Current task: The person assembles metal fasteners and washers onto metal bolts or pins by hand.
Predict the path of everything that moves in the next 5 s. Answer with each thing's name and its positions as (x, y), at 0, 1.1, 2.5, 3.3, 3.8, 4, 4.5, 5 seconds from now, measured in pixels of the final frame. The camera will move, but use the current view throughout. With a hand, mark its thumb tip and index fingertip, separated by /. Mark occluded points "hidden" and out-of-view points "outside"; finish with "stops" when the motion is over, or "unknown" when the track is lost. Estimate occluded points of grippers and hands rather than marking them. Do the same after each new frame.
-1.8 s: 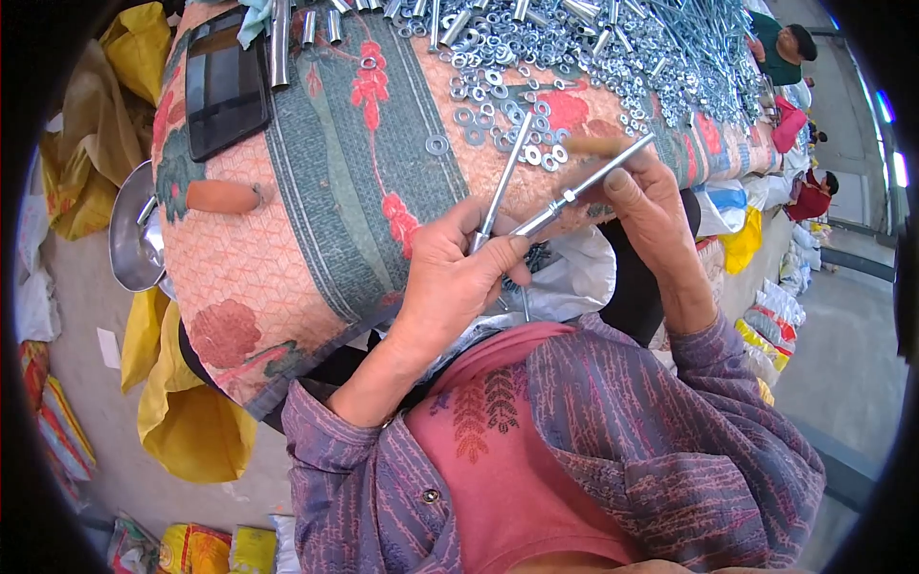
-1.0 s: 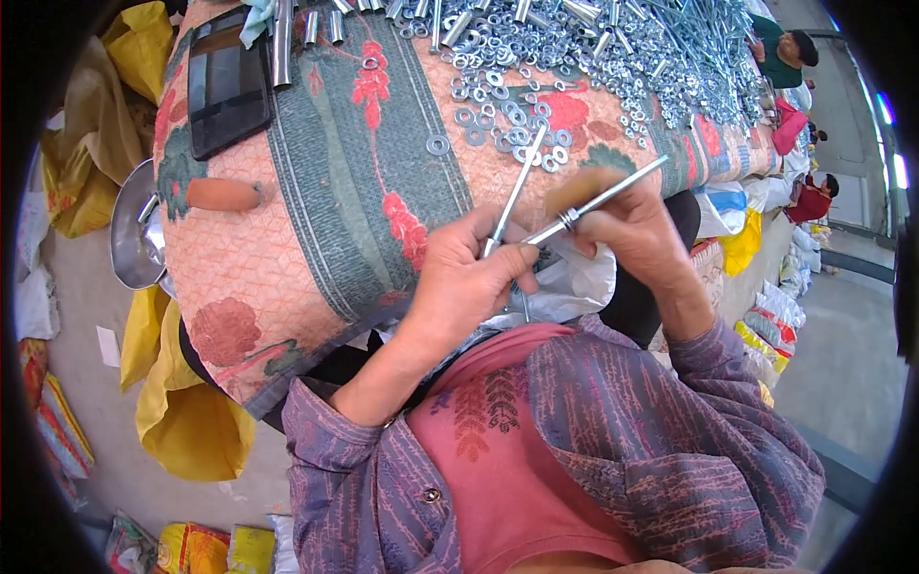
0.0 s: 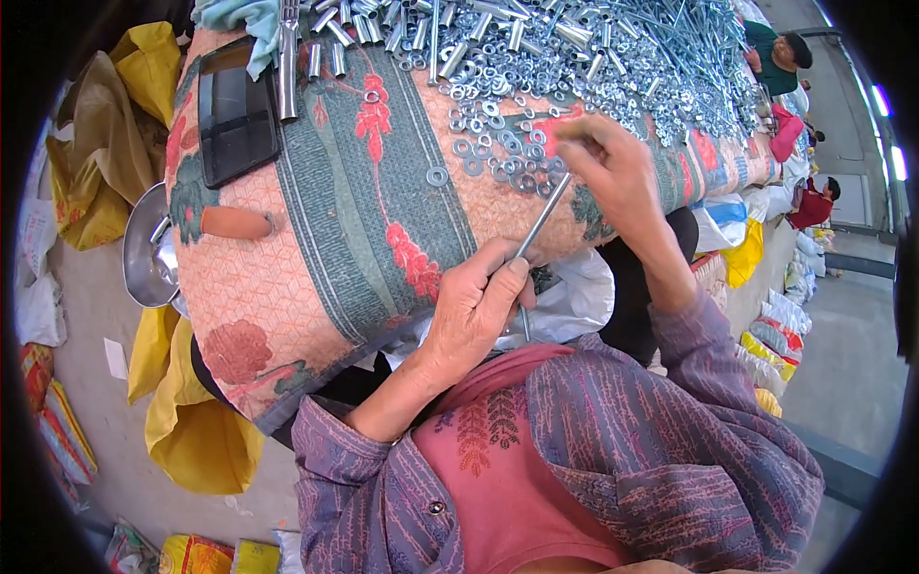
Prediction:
long steel bolt with sleeve: (541, 221) (537, 216) (548, 228) (551, 234) (577, 222) (602, 221) (638, 236) (646, 217)
flat steel washer: hidden hidden (524, 257) (522, 269) (539, 257) (568, 258) (610, 267) hidden
small hex nut: hidden hidden hidden (540, 245) (559, 242) (585, 242) (616, 260) (616, 256)
left hand: (520, 263)/(535, 263) (519, 263)/(526, 263) (522, 274)/(527, 268) (526, 277)/(529, 269) (547, 264)/(546, 278) (569, 262)/(566, 280) (610, 269)/(602, 286) (599, 264)/(593, 275)
right hand: (567, 156)/(565, 146) (564, 118)/(561, 110) (586, 93)/(591, 87) (554, 245)/(541, 214) (573, 240)/(561, 227) (605, 235)/(590, 209) (638, 248)/(615, 214) (631, 246)/(611, 229)

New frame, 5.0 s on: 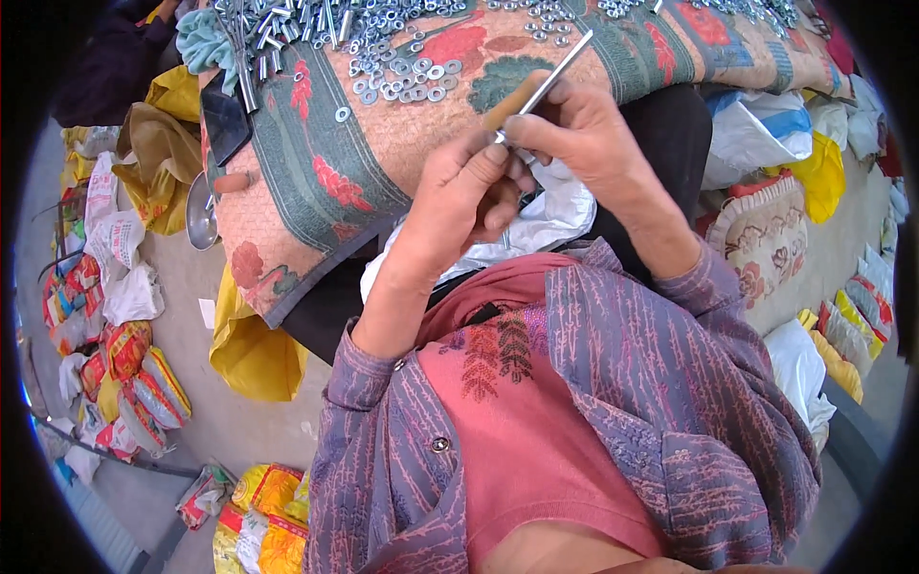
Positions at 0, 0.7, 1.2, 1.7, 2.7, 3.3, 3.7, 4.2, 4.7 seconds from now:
long steel bolt with sleeve: (544, 88) (482, 212) hidden hidden hidden hidden hidden hidden hidden
left hand: (497, 151)/(504, 166) (492, 232)/(483, 211) (509, 224)/(496, 213) (509, 224)/(498, 214) (508, 224)/(495, 216) (505, 229)/(492, 215) (492, 175)/(495, 163) outside outside/(391, 1)
right hand: (508, 120)/(495, 110) (488, 210)/(497, 194) outside outside outside outside outside (456, 7)/outside (464, 16)/(458, 27)

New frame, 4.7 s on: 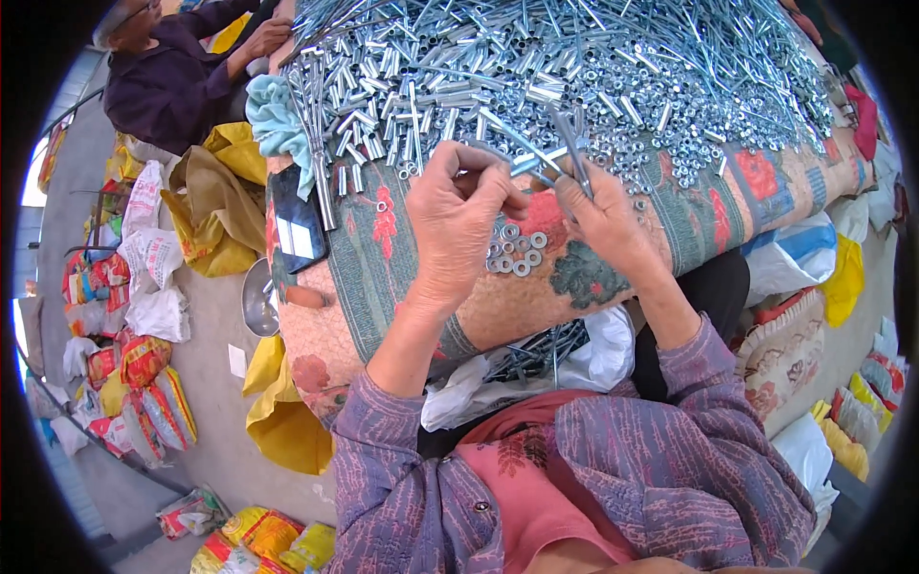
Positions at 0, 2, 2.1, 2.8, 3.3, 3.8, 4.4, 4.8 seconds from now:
bunch of long steel bolts: (563, 155) (551, 192) (556, 191) (565, 179) (558, 188) (561, 122) (559, 149) (527, 168)
short metal sleeve: hidden (447, 171) (457, 175) (452, 182) (470, 219) hidden hidden hidden
left hand: (501, 165)/(497, 167) (448, 168)/(441, 156) (454, 168)/(448, 156) (464, 189)/(463, 177) (479, 221)/(481, 208) (532, 188)/(534, 197) (451, 134)/(434, 133) (445, 151)/(445, 163)
right hand: (556, 183)/(547, 189) (541, 235)/(529, 216) (546, 233)/(531, 205) (559, 223)/(544, 189) (559, 235)/(542, 226) (545, 149)/(536, 163) (544, 179)/(531, 175) (524, 214)/(510, 187)

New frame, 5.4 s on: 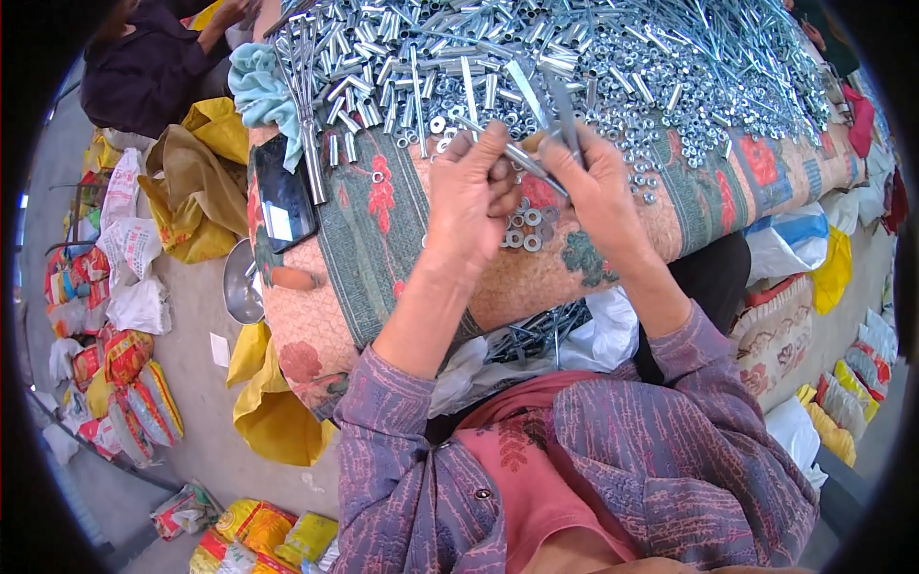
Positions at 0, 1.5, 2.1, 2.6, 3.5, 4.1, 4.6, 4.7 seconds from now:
bunch of long steel bolts: (557, 115) (569, 114) (599, 108) (584, 120) (600, 112) (594, 108) (469, 104) (477, 109)
left hand: (504, 129)/(506, 146) (496, 147)/(497, 143) (510, 97)/(495, 96) (489, 104)/(495, 104) (561, 143)/(559, 163) (475, 92)/(453, 89) (498, 133)/(499, 131) (501, 138)/(504, 134)
right hand: (541, 154)/(528, 152) (561, 157)/(540, 159) (598, 120)/(568, 122) (583, 152)/(559, 124) (586, 125)/(565, 134) (587, 134)/(571, 109) (567, 161)/(542, 129) (566, 167)/(541, 132)

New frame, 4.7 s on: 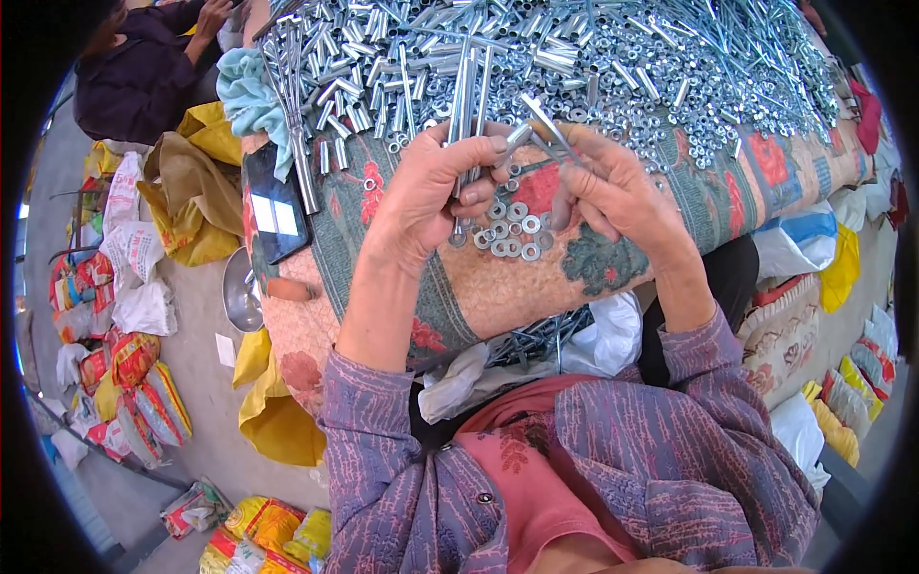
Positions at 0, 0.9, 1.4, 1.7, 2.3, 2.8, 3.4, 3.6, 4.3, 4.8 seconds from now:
bunch of long steel bolts: (468, 112) (468, 119) (525, 134) (456, 37) (440, 104) (478, 218) (423, 273) (497, 308) (434, 265) (431, 267)
short metal sleeve: (515, 138) (525, 182) hidden hidden hidden hidden hidden hidden hidden hidden
short metal sleeve: hidden hidden hidden hidden (470, 143) (491, 269) (485, 296) hidden hidden hidden
left hand: (494, 142)/(498, 137) (505, 165)/(506, 162) (549, 131)/(564, 154) (469, 76)/(454, 76) (463, 123)/(475, 129) (490, 255)/(487, 246) (459, 265)/(457, 261) (520, 281)/(521, 270) (468, 265)/(469, 248) (484, 305)/(474, 289)
right hand: (564, 171)/(538, 133) (564, 184)/(540, 176) (626, 125)/(598, 128) (603, 130)/(580, 140) (576, 163)/(549, 139) (561, 259)/(526, 240) (532, 308)/(511, 296) (523, 303)/(515, 280) (536, 206)/(523, 188) (509, 192)/(514, 174)

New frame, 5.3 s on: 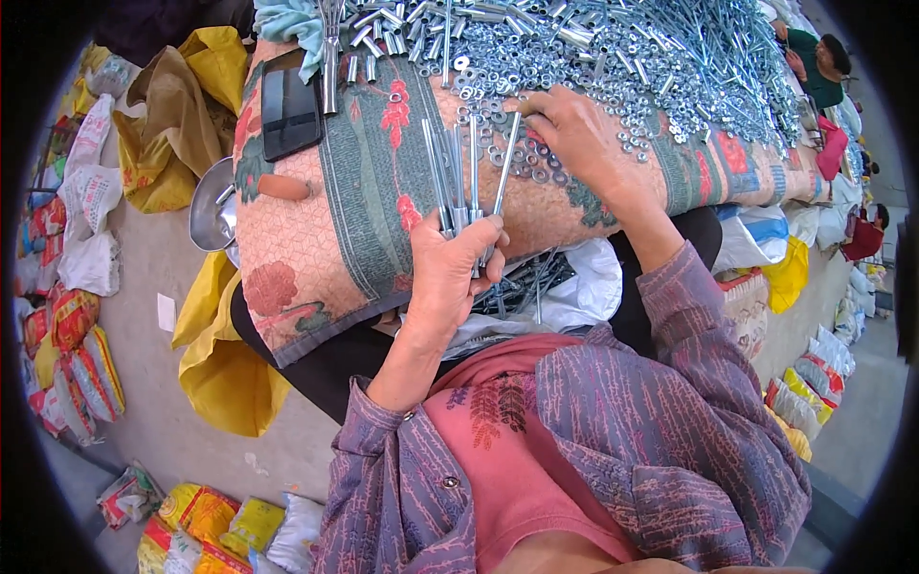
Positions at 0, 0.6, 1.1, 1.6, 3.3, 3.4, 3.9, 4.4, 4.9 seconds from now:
bunch of long steel bolts: (454, 179) (473, 188) (497, 201) (493, 193) (475, 185) (475, 186) (464, 185) (466, 187) (494, 197)
long steel bolt with sleeve: (505, 169) (526, 179) (550, 202) (552, 190) (570, 189) (570, 189) (560, 191) (559, 187) (572, 209)
flat steel washer: hidden hidden (579, 157) (530, 229) (540, 208) (540, 207) (532, 208) (533, 206) (550, 219)
small hex nut: hidden hidden hidden hidden (558, 195) (558, 195) (547, 197) (541, 199) (558, 215)
left hand: (496, 222)/(489, 219) (512, 229)/(502, 226) (525, 250)/(514, 250) (529, 248)/(523, 242) (515, 233)/(502, 230) (514, 233)/(500, 228) (511, 235)/(496, 232) (513, 230)/(502, 234) (525, 238)/(513, 238)
right hand: (534, 121)/(534, 109) (549, 130)/(541, 114) (588, 156)/(576, 150) (611, 120)/(612, 106) (569, 177)/(554, 167) (578, 163)/(558, 153) (583, 174)/(554, 167) (609, 170)/(571, 163) (564, 210)/(554, 215)

